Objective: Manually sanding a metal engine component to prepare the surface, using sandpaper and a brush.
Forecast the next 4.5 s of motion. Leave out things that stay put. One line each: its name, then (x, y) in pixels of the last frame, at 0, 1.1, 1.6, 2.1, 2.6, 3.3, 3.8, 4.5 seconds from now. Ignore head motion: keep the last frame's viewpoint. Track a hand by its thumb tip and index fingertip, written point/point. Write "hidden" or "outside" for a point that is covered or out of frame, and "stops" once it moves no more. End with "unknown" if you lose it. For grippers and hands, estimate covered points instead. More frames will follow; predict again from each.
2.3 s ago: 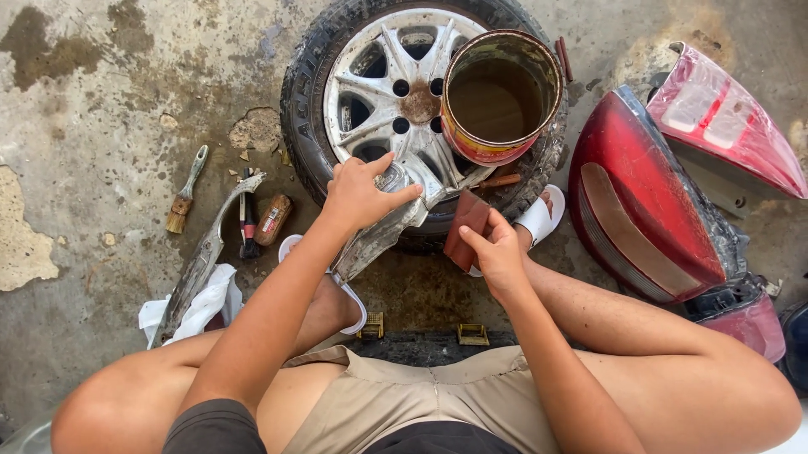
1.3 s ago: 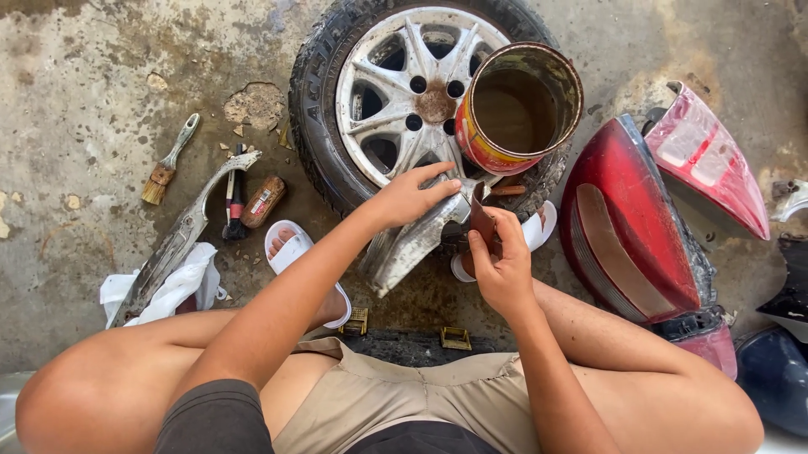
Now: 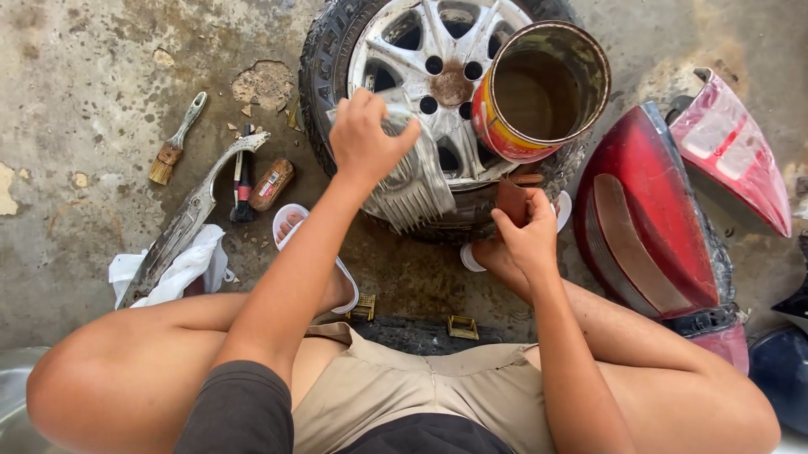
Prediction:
silver finned metal engine cover: (401, 170) (384, 146) (382, 139) (382, 138) (382, 136) (390, 131) (395, 127) (397, 129)
reddish-brown sandpaper: (511, 202) (461, 145) (397, 183) (400, 184) (402, 184) (397, 189) (411, 197) (415, 198)
screwdriver with orange-brown handle: (515, 179) (515, 179) (515, 179) (515, 179) (515, 179) (515, 179) (515, 179) (465, 222)
left hand: (416, 122)/(382, 128) (394, 111)/(359, 103) (389, 107)/(360, 101) (388, 104)/(359, 99) (387, 101)/(359, 98) (414, 145)/(368, 85) (391, 175)/(395, 168) (394, 178)/(402, 173)
right hand: (493, 211)/(509, 194) (467, 163)/(459, 143) (391, 192)/(395, 173) (402, 189)/(396, 176) (404, 187)/(399, 176) (397, 205)/(390, 175) (462, 181)/(456, 175) (480, 239)/(467, 217)

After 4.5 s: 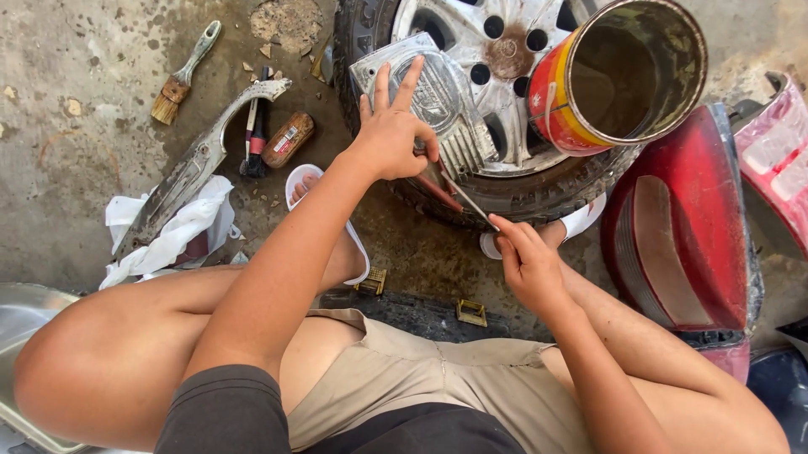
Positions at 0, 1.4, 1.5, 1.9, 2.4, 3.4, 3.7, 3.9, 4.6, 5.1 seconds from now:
silver finned metal engine cover: (429, 106) (426, 112) (428, 111) (428, 113) (436, 94) (444, 115) (439, 112) (440, 108) (426, 114) (428, 117)
reddish-brown sandpaper: (437, 187) (440, 185) (441, 186) (441, 178) (453, 180) (455, 183) (444, 159) (454, 183) (444, 174) (441, 155)
screwdriver with orange-brown handle: (485, 218) (464, 228) (464, 226) (461, 224) (460, 218) hidden hidden hidden hidden hidden
left hand: (417, 161)/(427, 157) (441, 79)/(425, 57) (440, 79)/(425, 58) (446, 90)/(427, 56) (435, 167)/(439, 158) (442, 118)/(460, 89) (435, 107)/(454, 90) (435, 101)/(453, 87) (439, 90)/(439, 83) (447, 78)/(429, 76)
right hand: (503, 244)/(493, 218) (472, 247)/(465, 223) (473, 248)/(466, 224) (471, 249)/(465, 228) (469, 243)/(467, 222) (467, 224)/(454, 191) (457, 209)/(446, 177) (464, 224)/(452, 191) (459, 216)/(445, 184) (451, 203)/(439, 171)

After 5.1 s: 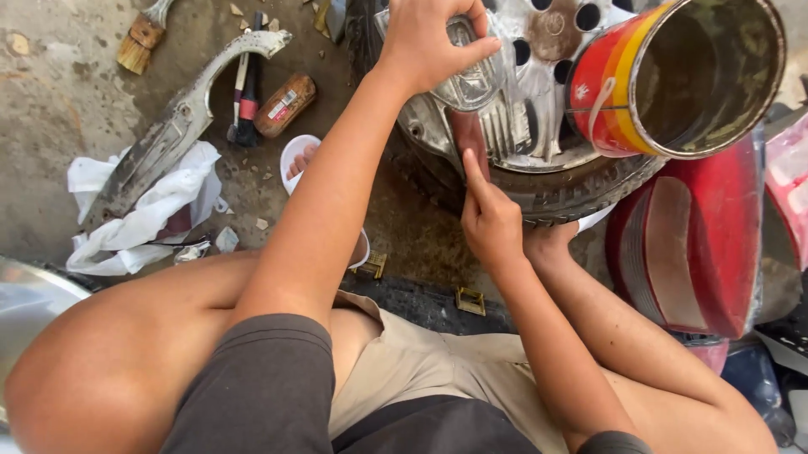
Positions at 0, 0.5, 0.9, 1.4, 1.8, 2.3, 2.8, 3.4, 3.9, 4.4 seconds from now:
reddish-brown sandpaper: (468, 136) (471, 164) (470, 162) (472, 161) (466, 148) (465, 139) (469, 135) (470, 138) (465, 130) (460, 135)
left hand: (489, 43)/(468, 39) (490, 39)/(466, 36) (487, 42)/(465, 38) (489, 46)/(467, 42) (488, 39)/(464, 37) (486, 44)/(463, 41) (489, 38)/(466, 37) (487, 36)/(465, 32) (482, 35)/(458, 30) (477, 36)/(454, 25)
right hand: (473, 192)/(466, 155) (474, 208)/(471, 176) (469, 201)/(472, 180) (471, 201)/(474, 179) (471, 193)/(472, 171) (471, 185)/(470, 160) (481, 183)/(478, 157) (484, 187)/(479, 157) (474, 180)/(470, 153) (474, 187)/(469, 158)

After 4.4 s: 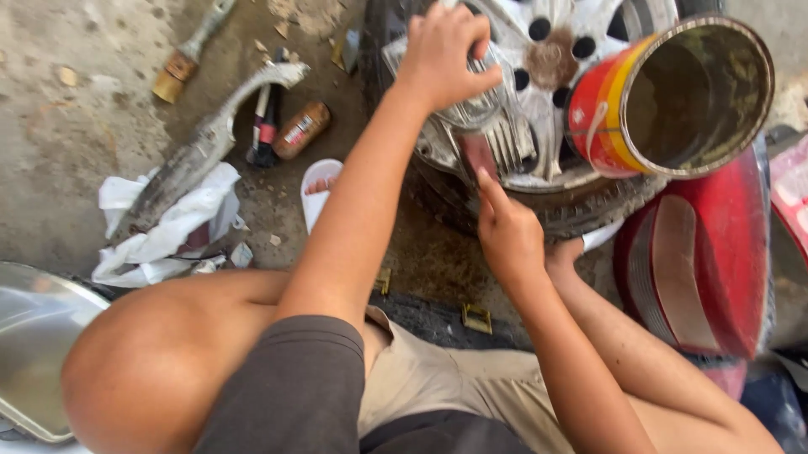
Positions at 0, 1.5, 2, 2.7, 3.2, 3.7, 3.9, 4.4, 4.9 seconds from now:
reddish-brown sandpaper: (477, 155) (483, 170) (484, 166) (478, 144) (490, 150) (485, 139) (489, 155) (489, 140) (483, 136)
right hand: (490, 204)/(486, 177) (490, 211)/(487, 188) (496, 210)/(491, 185) (488, 187)/(484, 162) (505, 193)/(497, 170) (510, 175)/(496, 156) (510, 186)/(496, 163) (507, 179)/(496, 157) (500, 185)/(493, 159)

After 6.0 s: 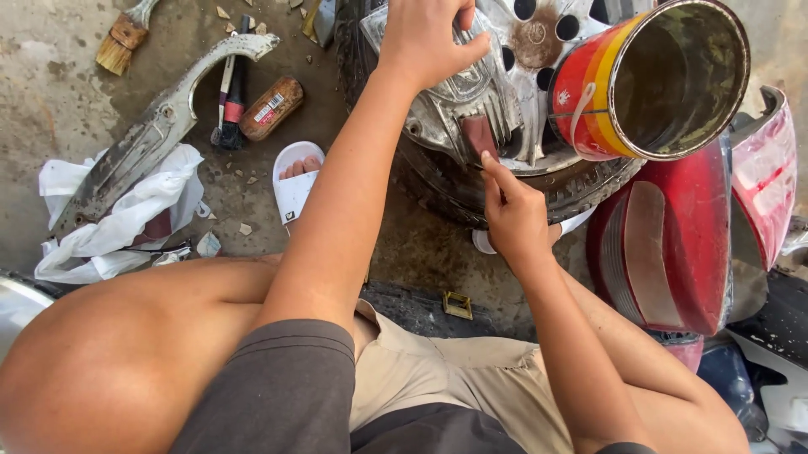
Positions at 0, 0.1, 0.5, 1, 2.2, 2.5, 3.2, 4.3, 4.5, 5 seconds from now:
silver finned metal engine cover: (454, 88) (450, 86) (452, 89) (453, 88) (463, 90) (481, 80) (479, 106) (435, 94) (442, 104) (470, 80)
reddish-brown sandpaper: (478, 137) (473, 124) (474, 133) (484, 147) (516, 210) (521, 209) (492, 178) (500, 133) (485, 153) (482, 136)
screwdriver with orange-brown handle: hidden hidden hidden hidden (518, 262) (527, 290) (505, 252) (519, 251) (511, 249) (492, 243)
left hand: (481, 33)/(457, 28) (482, 33)/(456, 30) (480, 35)/(456, 32) (479, 24)/(454, 26) (490, 34)/(483, 7) (494, 32)/outside (455, 134)/(418, 56) (433, 167)/(384, 73) (433, 167)/(396, 54) (494, 147)/(446, 150)
right hand: (489, 178)/(486, 154) (485, 170)/(485, 148) (484, 179)/(483, 157) (491, 191)/(490, 169) (519, 244)/(518, 223) (532, 230)/(524, 211) (511, 195)/(496, 176) (519, 175)/(523, 140) (486, 190)/(499, 153) (505, 158)/(492, 149)

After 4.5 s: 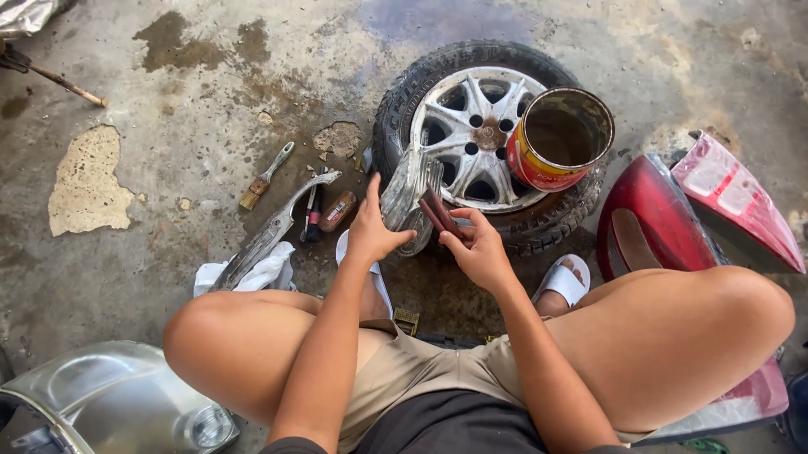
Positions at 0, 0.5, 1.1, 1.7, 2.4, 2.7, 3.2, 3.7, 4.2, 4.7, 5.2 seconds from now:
silver finned metal engine cover: (409, 195) (413, 176) (418, 177) (417, 175) (414, 173) (415, 174) (433, 182) (426, 178) (425, 177) stops
reddish-brown sandpaper: (438, 213) (431, 202) (428, 203) (426, 206) (416, 210) (416, 207) (416, 201) (418, 202) (417, 201) (408, 204) (406, 204)
screwdriver with orange-brown handle: (475, 269) (464, 271) (465, 260) (453, 224) hidden hidden hidden hidden hidden hidden hidden
left hand: (413, 230)/(381, 178) (434, 202)/(416, 217) (421, 205)/(408, 218) (420, 205)/(409, 216) (417, 203)/(410, 214) (429, 195)/(411, 216) (428, 197)/(427, 202) (426, 193)/(417, 203) (420, 189)/(410, 204) stops
right hand: (445, 233)/(449, 214) (448, 212)/(443, 211) (451, 217)/(446, 203) (449, 220)/(444, 205) (432, 226)/(433, 217) (432, 226)/(434, 217) (426, 225)/(430, 216) (436, 220)/(432, 219) (438, 228)/(437, 204) (425, 230)/(419, 196) (428, 227)/(422, 198)

